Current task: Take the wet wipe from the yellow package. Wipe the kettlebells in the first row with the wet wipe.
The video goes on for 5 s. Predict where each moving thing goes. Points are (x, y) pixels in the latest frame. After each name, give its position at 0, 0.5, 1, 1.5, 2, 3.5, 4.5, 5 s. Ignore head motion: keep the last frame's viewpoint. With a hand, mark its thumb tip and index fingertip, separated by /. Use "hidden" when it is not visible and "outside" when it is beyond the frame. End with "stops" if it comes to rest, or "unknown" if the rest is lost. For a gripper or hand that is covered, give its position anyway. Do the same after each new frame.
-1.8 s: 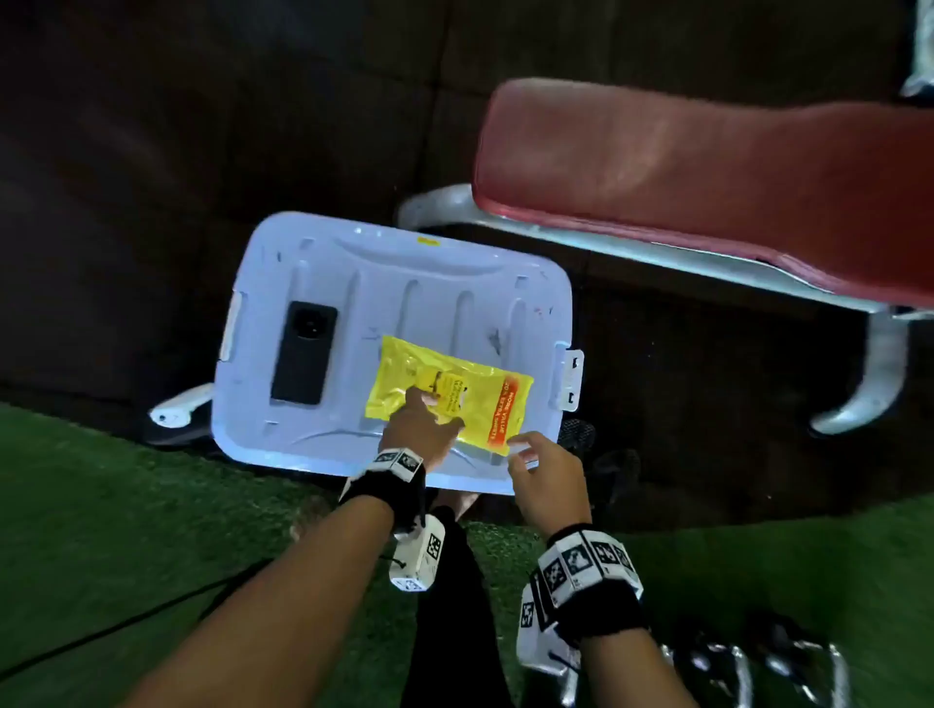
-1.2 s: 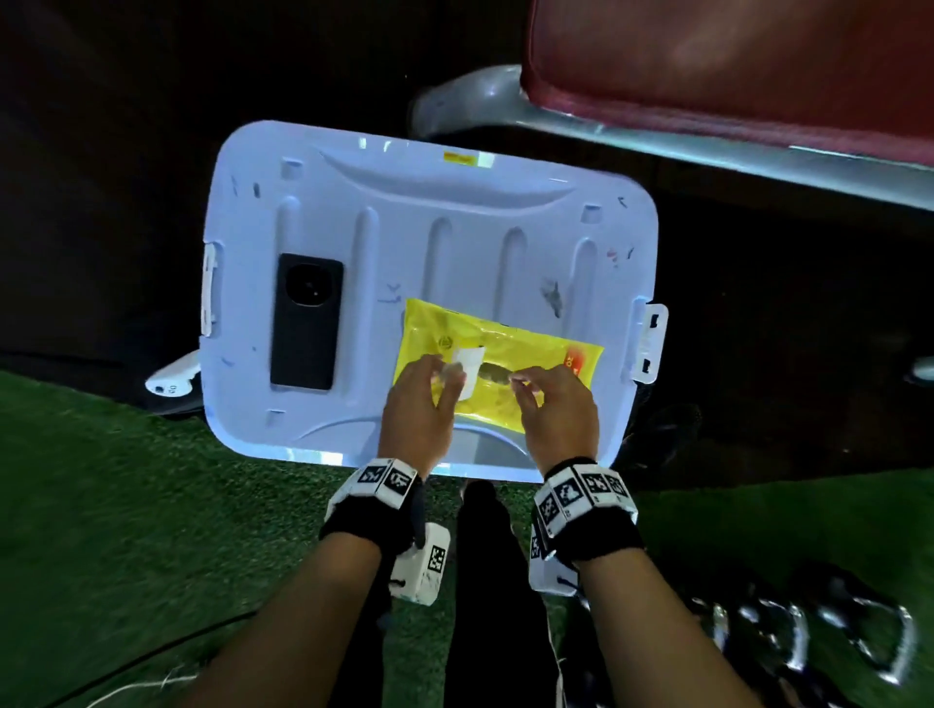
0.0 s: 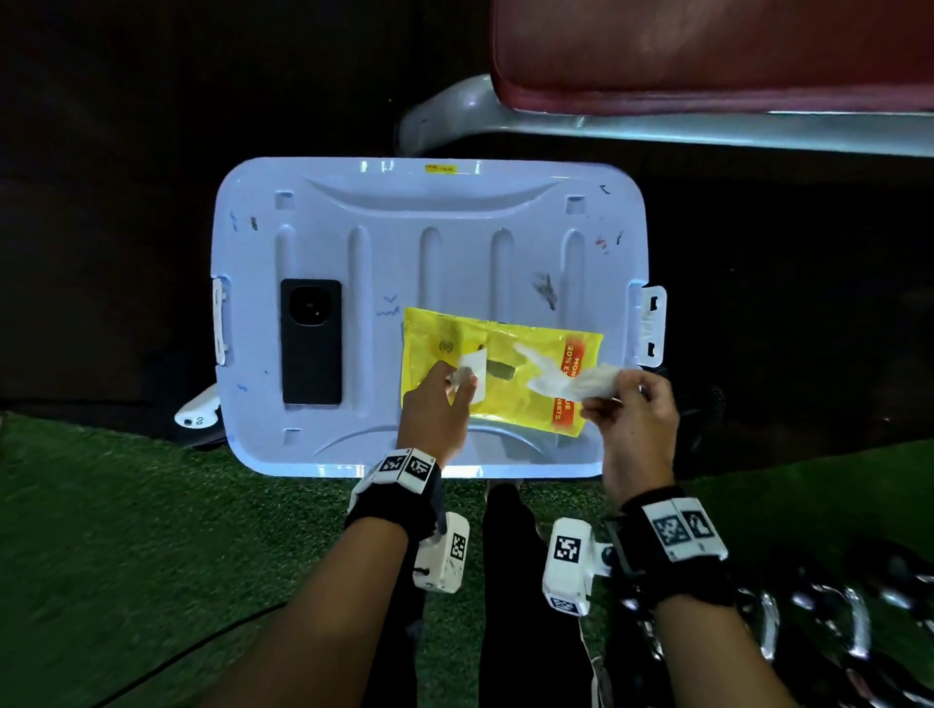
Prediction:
yellow wet wipe package: (501, 371) (507, 373) (507, 375) (538, 420) hidden hidden hidden hidden
white wet wipe: (572, 380) (565, 392) (589, 409) (696, 686) (671, 695) (656, 656) (633, 632) (619, 646)
small black kettlebell with chrome handle: hidden (837, 656) (837, 656) (837, 656) (837, 656) (645, 652) (643, 645) (644, 686)
left hand: (472, 375)/(464, 384) (508, 411)/(518, 372) (512, 435)/(512, 394) (628, 623)/(638, 608) (617, 611)/(637, 573) (628, 611)/(647, 591) (628, 620)/(650, 587) (637, 636)/(619, 630)
right hand: (623, 374)/(621, 378) (570, 392)/(577, 376) (613, 408)/(614, 394) (711, 692)/outside (684, 706)/(691, 706) (652, 653)/(662, 655) (639, 641)/(648, 636) (613, 645)/(628, 654)

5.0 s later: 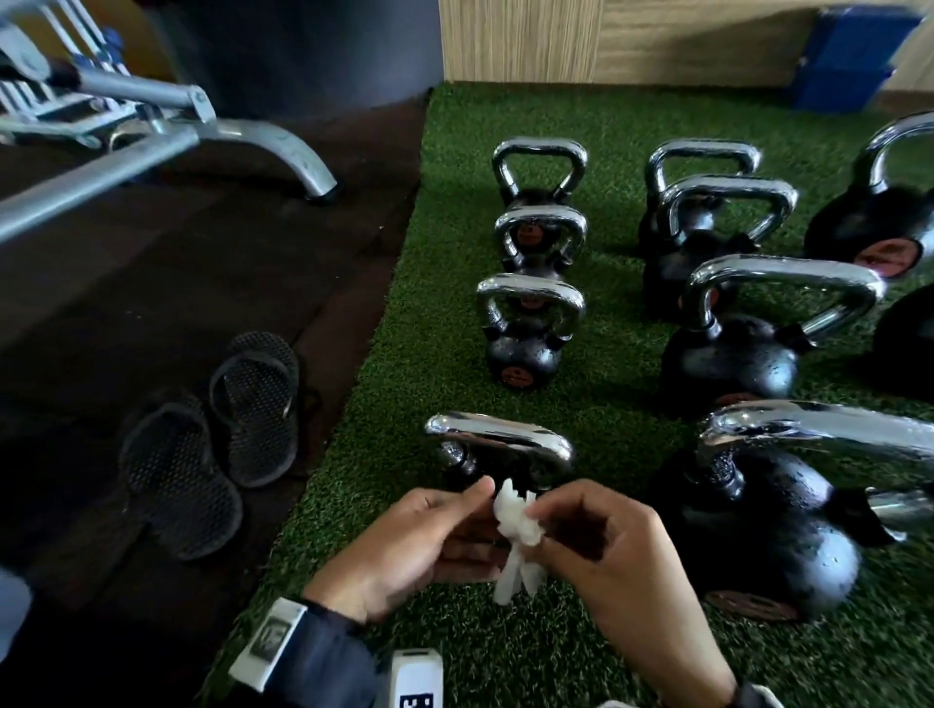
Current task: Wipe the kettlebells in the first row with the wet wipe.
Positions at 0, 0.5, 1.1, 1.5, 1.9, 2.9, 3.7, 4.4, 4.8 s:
white wet wipe: (515, 534) (464, 415) (447, 423) (419, 443) (439, 459) (493, 387) (491, 437) (474, 517) (457, 441)
left hand: (494, 485)/(518, 530) (452, 416)/(452, 383) (429, 430)/(432, 398) (411, 443)/(412, 420) (434, 463)/(428, 449) (496, 399)/(501, 393) (482, 455)/(488, 438) (477, 512)/(485, 489) (443, 465)/(447, 433)
right hand: (520, 552)/(529, 515) (567, 494)/(600, 457) (517, 492)/(531, 482) (516, 493)/(532, 482) (518, 500)/(539, 491) (504, 468)/(508, 457) (503, 473)/(511, 450) (505, 477)/(524, 444) (503, 468)/(499, 429)

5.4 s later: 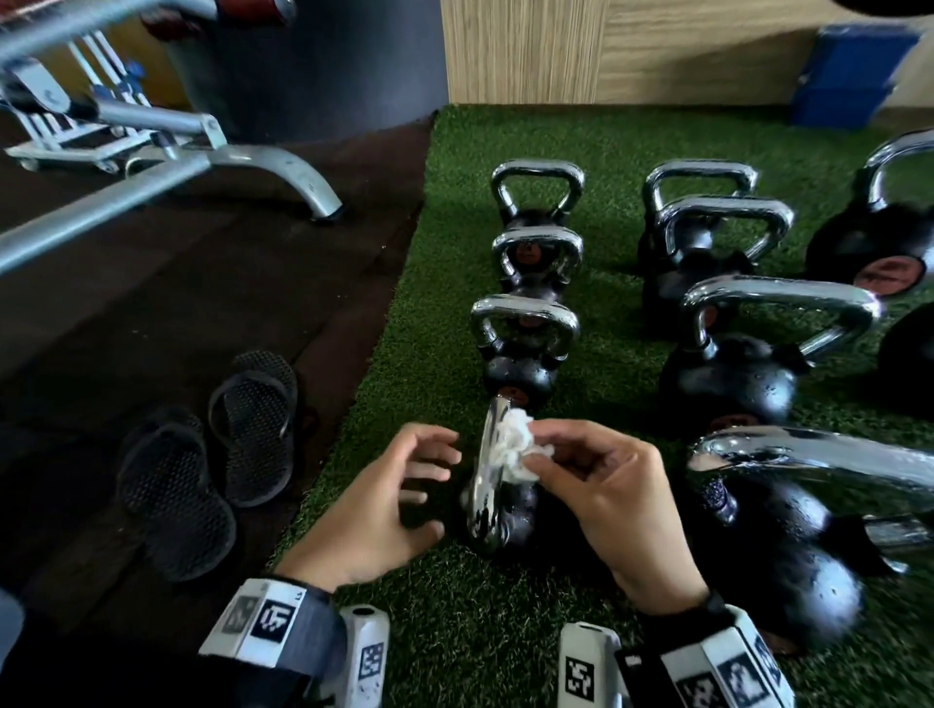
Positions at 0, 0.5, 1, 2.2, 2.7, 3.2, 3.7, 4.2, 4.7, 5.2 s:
white wet wipe: (515, 445) (518, 443) (514, 397) (494, 521) (498, 537) (470, 479) (516, 440) (521, 439) (518, 425) (530, 486)
small black kettlebell with chrome handle: (501, 489) (502, 485) (501, 474) (498, 462) (493, 478) (497, 482) (500, 484) (505, 479) (494, 475) (496, 487)
left hand: (454, 533)/(458, 438) (534, 552)/(520, 437) (527, 549)/(514, 451) (508, 539)/(508, 500) (515, 560)/(514, 489) (521, 568)/(511, 478) (518, 560)/(521, 433) (519, 561)/(509, 440) (510, 528)/(485, 421) (447, 477)/(492, 417)
right hand: (525, 466)/(529, 434) (520, 444)/(519, 435) (533, 409)/(522, 389) (501, 519)/(499, 509) (497, 519)/(480, 516) (493, 486)/(484, 474) (506, 455)/(509, 451) (510, 438)/(521, 444) (513, 416)/(483, 384) (534, 487)/(545, 481)

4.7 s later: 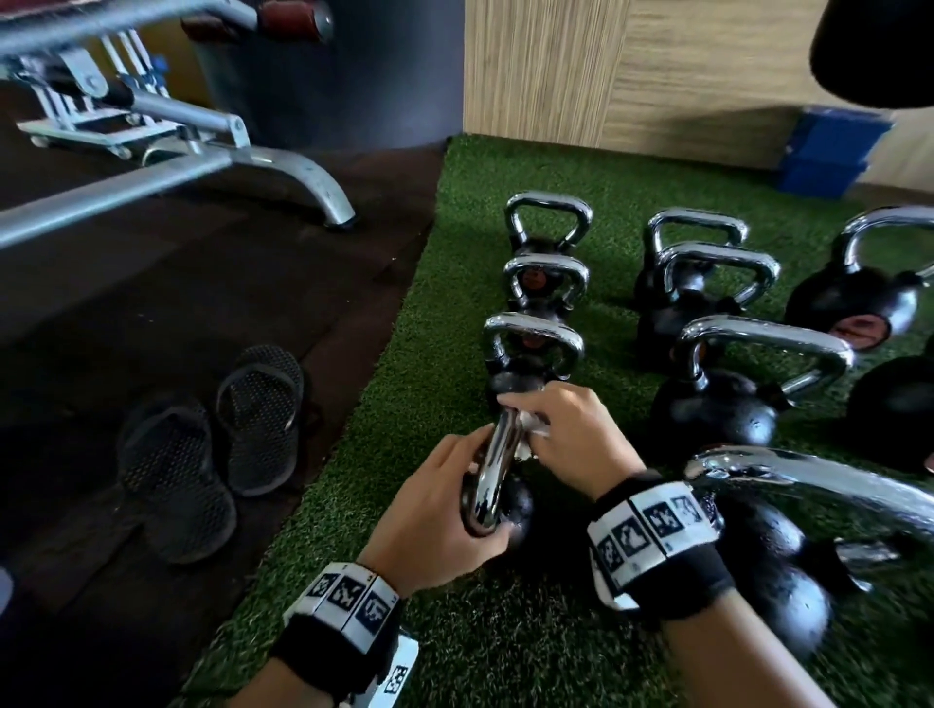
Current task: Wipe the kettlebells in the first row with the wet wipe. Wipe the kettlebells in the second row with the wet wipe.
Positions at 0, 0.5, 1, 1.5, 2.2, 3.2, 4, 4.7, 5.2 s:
white wet wipe: (528, 434) (538, 490) (619, 293) (564, 289) (537, 309) (578, 338) (598, 337) (519, 272) (508, 302)
small black kettlebell with chrome handle: (498, 482) (497, 494) (486, 501) stops
small black kettlebell with chrome handle: (530, 359) (530, 359) (530, 359) (530, 359) (509, 346) (524, 341) (531, 328) (531, 328) (534, 351)
left hand: (516, 528)/(499, 426) (456, 478)/(504, 425) (427, 343)/(482, 348) (445, 330)/(460, 315) (523, 392)/(508, 372) (524, 388)/(511, 372) (473, 329)/(489, 314) (517, 272)/(523, 263) (504, 310)/(511, 294)
right hand: (524, 425)/(498, 393) (541, 491)/(553, 486) (613, 286)/(589, 282) (568, 283)/(557, 286) (537, 310)/(530, 309) (580, 342)/(580, 336) (600, 342)/(602, 332) (584, 337)/(589, 310) (539, 391)/(552, 381)

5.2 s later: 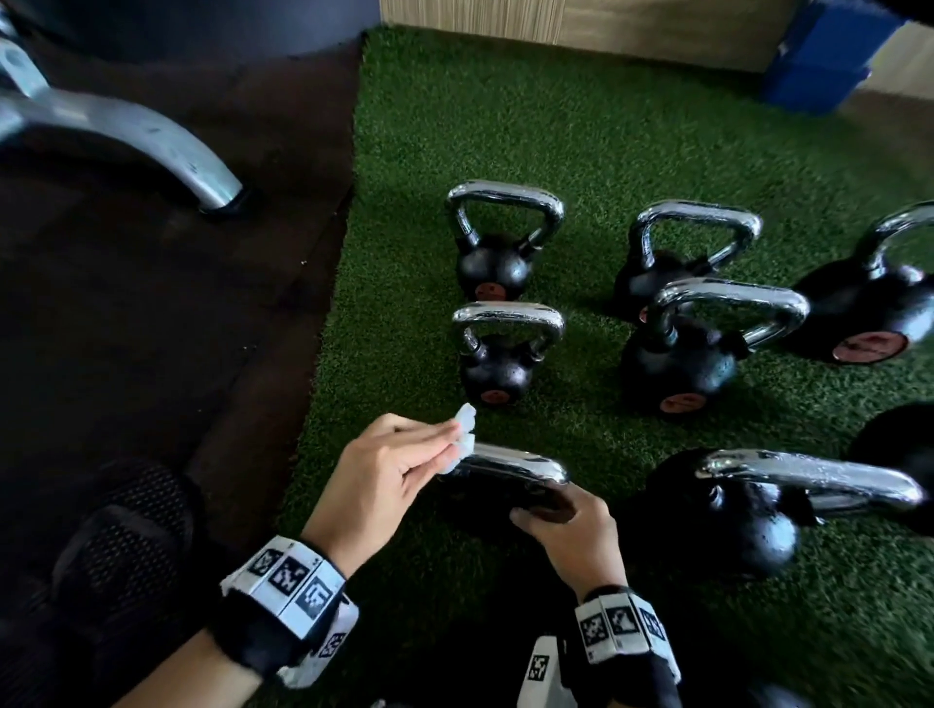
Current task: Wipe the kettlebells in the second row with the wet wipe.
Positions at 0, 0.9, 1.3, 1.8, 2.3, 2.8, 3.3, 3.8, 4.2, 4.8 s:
white wet wipe: (460, 436) (422, 456) (469, 410) (485, 408) (479, 433) (467, 497) (462, 517) (470, 406) (485, 402) (513, 435)
small black kettlebell with chrome handle: (501, 489) (495, 481) (491, 469) stops
left hand: (454, 452)/(462, 421) (437, 475)/(437, 475) (476, 418)/(472, 409) (483, 418)/(484, 407) (477, 441)/(482, 432) (469, 505)/(469, 493) (472, 523)/(474, 516) (462, 409)/(473, 394) (464, 384)/(473, 376) (511, 534)/(498, 436)
right hand: (509, 516)/(526, 501) (515, 506)/(529, 482) (536, 528)/(512, 514) (487, 477)/(501, 443) (485, 477)/(503, 443) (487, 479)/(502, 443) (488, 479)/(507, 447) (480, 422)/(489, 379) (504, 409)/(500, 388) (510, 434)/(514, 418)

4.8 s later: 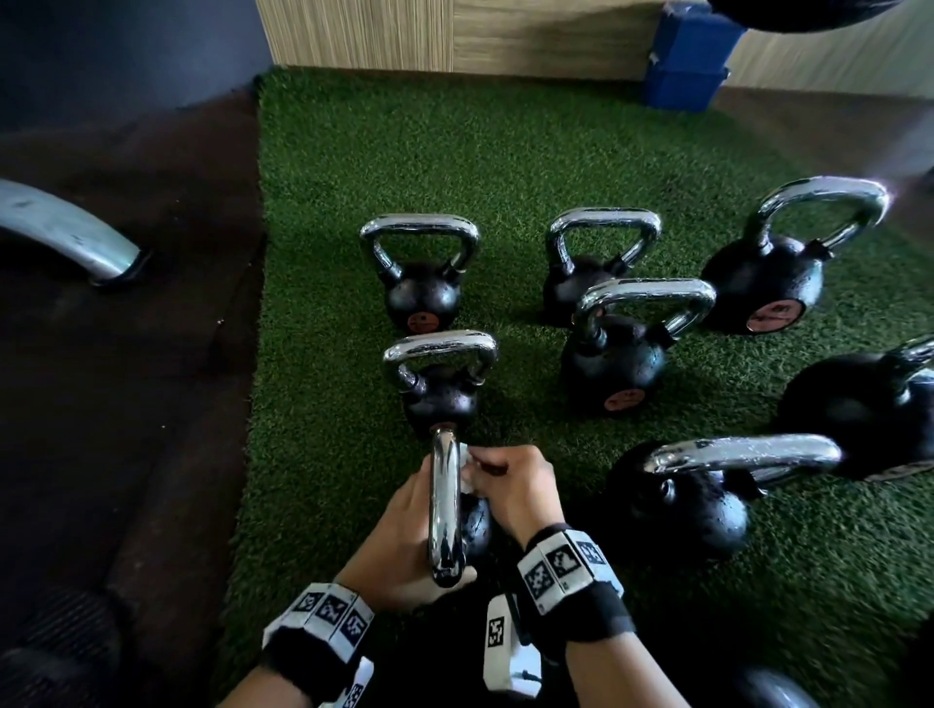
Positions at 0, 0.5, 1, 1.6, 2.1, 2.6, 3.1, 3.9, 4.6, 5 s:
white wet wipe: (466, 467) (459, 428) (445, 463) (428, 522) (430, 524) (427, 528) (417, 470) (429, 463) (474, 456) (500, 505)
small black kettlebell with chrome handle: (452, 511) (453, 501) (438, 494) (419, 474) (415, 479) (437, 497) (441, 505) (448, 513) (445, 514) (453, 523)
left hand: (479, 573)/(451, 471) (475, 570)/(455, 456) (467, 559)/(481, 478) (455, 552)/(437, 543) (451, 561)/(451, 527) (454, 571)/(449, 488) (458, 578)/(464, 477) (463, 586)/(460, 468) (470, 576)/(445, 462) (407, 531)/(472, 450)
right hand: (461, 467)/(464, 449) (474, 439)/(464, 420) (445, 468)/(444, 456) (431, 526)/(431, 515) (430, 513)/(409, 506) (429, 523)/(414, 516) (437, 492)/(437, 481) (454, 457)/(462, 463) (487, 449)/(436, 417) (514, 492)/(507, 497)

